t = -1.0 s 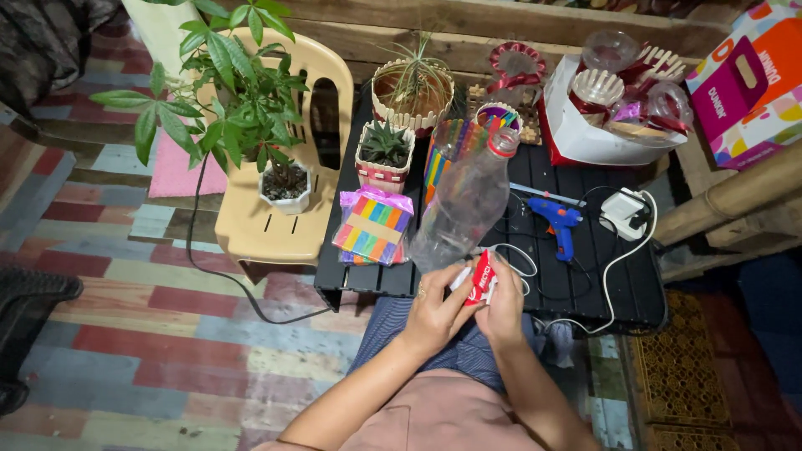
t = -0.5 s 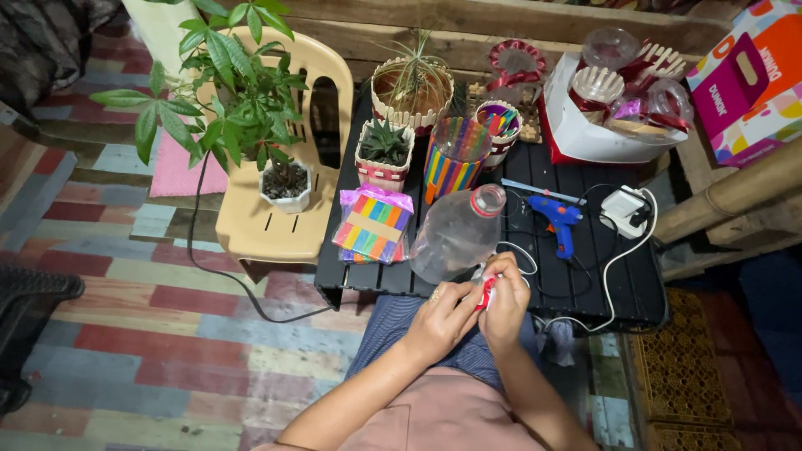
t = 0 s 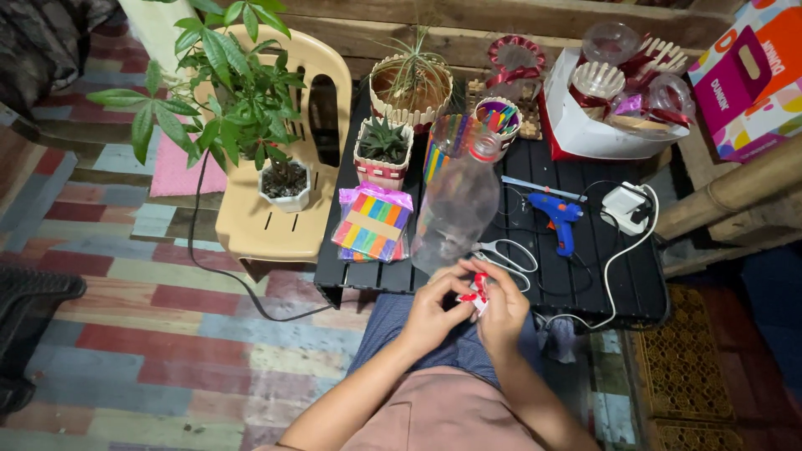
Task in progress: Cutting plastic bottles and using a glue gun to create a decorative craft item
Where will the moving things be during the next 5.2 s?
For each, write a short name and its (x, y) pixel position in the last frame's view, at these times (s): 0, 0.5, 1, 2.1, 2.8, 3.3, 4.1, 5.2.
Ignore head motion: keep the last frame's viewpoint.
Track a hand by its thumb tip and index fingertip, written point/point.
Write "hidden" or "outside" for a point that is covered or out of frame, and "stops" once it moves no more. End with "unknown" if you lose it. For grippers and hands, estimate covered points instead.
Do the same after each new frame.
red and white bottle label: (476, 294) (478, 299) hidden (483, 312) (508, 289) (627, 121) hidden hidden
popsicle stick vase with dark red ribbon: (595, 86) (595, 86) (595, 86) (595, 86) (595, 86) (595, 86) (595, 86) (617, 69)
left hand: (474, 301)/(472, 292) (479, 307)/(475, 307) (467, 336)/(469, 326) (479, 324)/(487, 318) (506, 292)/(500, 288) (474, 327)/(484, 311) (442, 327)/(448, 314) (443, 334)/(447, 326)
right hand: (480, 287)/(469, 264) (496, 282)/(466, 277) (462, 322)/(451, 325) (492, 312)/(484, 305) (519, 292)/(511, 283) (633, 120)/(636, 112) (581, 126)/(597, 136) (656, 53)/(675, 39)

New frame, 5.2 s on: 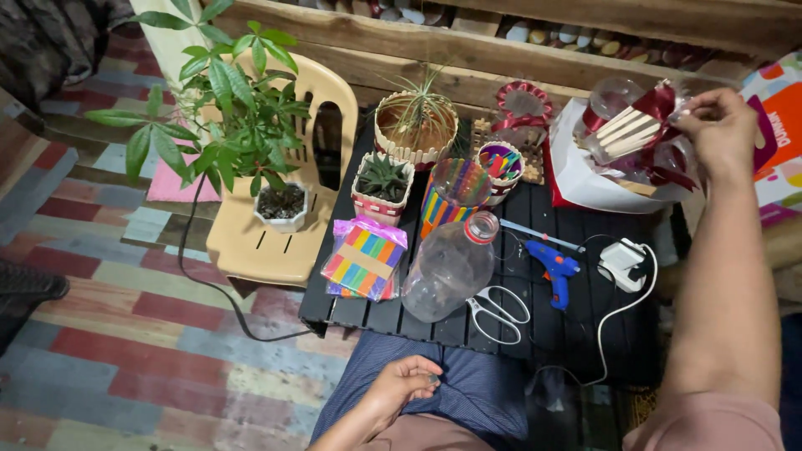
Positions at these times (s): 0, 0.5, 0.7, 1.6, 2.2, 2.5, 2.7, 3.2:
clear plastic bottle: (449, 267) (449, 267) (449, 267) (449, 267) (449, 267) (451, 241) (437, 262) (436, 276)
popsicle stick vase with dark red ribbon: (630, 129) (590, 158) (567, 168) (551, 178) stops
left hand: (433, 380)/(438, 372) (432, 380)/(438, 373) (433, 380)/(439, 373) (437, 379)/(441, 372) (422, 321)/(397, 282) (442, 319)/(419, 250) (425, 316)/(421, 270) (425, 343)/(417, 283)
right hand: (670, 116)/(690, 104) (626, 149)/(631, 135) (589, 170)/(592, 161) (578, 194)/(577, 168) (522, 281)/(526, 265) (484, 305)/(479, 280) (483, 319)/(474, 293) (451, 342)/(468, 297)

